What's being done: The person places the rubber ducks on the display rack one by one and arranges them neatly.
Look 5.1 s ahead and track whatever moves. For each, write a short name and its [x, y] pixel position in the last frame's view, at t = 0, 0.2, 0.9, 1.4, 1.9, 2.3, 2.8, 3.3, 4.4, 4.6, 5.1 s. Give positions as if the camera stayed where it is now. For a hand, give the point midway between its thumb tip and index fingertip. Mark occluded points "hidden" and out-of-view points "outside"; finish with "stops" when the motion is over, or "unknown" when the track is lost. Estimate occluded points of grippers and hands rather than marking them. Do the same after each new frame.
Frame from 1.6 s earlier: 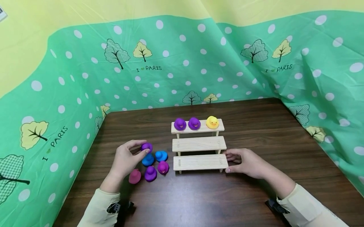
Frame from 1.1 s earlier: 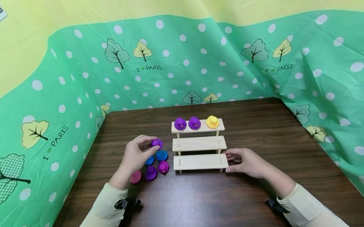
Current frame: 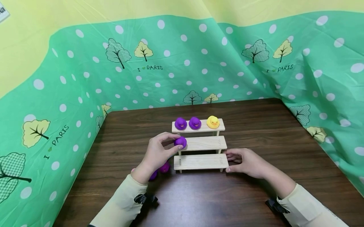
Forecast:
purple rubber duck: [180, 143] [185, 143] [199, 144] [207, 144] [213, 143] stops
left hand: [187, 143] [191, 143] [205, 144] [215, 144] [222, 143] [224, 142] [224, 142] [219, 142] [156, 145] [148, 150] [142, 167]

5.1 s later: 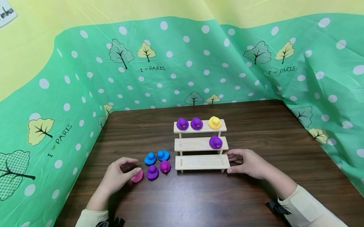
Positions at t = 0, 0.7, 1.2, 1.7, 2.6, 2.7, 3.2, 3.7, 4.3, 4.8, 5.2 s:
pink rubber duck: [137, 175] [135, 168] [135, 168] [135, 167] [137, 157] [139, 155] [150, 151] [167, 149] [180, 145] [189, 144] [195, 143]
left hand: [144, 167] [142, 167] [143, 167] [142, 166] [144, 157] [146, 156] [157, 151] [174, 149] [187, 146] [197, 143] [203, 142]

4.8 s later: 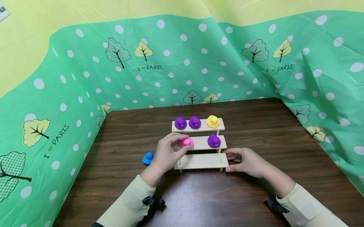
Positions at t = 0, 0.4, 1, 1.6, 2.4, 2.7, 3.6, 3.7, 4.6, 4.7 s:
pink rubber duck: [188, 144] [193, 142] stops
left hand: [195, 143] [201, 141] [205, 142] [204, 141] [194, 144] [181, 143] [157, 147] [156, 148] [152, 154] [152, 154]

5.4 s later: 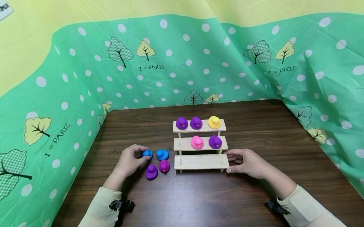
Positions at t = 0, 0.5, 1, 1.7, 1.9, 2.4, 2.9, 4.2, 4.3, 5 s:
blue rubber duck: [147, 154] [150, 151] [154, 149] [161, 145] [164, 144] [170, 143] [177, 143] [183, 143] stops
left hand: [154, 155] [156, 150] [160, 148] [167, 145] [170, 144] [176, 142] [183, 142] [191, 143] [191, 143] [185, 142]

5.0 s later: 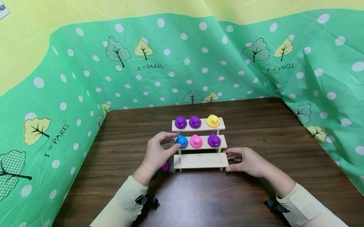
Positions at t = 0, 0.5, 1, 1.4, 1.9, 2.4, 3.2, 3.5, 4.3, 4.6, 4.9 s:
blue rubber duck: [162, 155] [162, 155] [162, 155] [161, 152] [161, 152] [160, 152] [163, 152] [167, 154] [191, 159] [199, 159] [205, 160]
left hand: [184, 141] [169, 142] [165, 153] [166, 153] [166, 153] [166, 152] [169, 153] [174, 156] [197, 160] [205, 161] [212, 161]

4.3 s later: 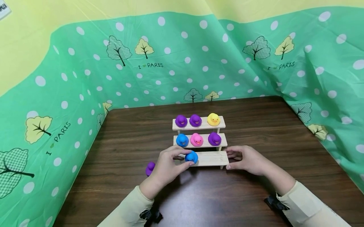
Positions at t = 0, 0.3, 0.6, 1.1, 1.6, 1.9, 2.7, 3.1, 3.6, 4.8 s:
blue rubber duck: [192, 158] [199, 158] [205, 158] [212, 159] [216, 159] stops
left hand: [198, 159] [206, 159] [212, 159] [221, 160] [226, 160] [227, 160] [226, 160] [219, 160] [195, 158] [159, 163]

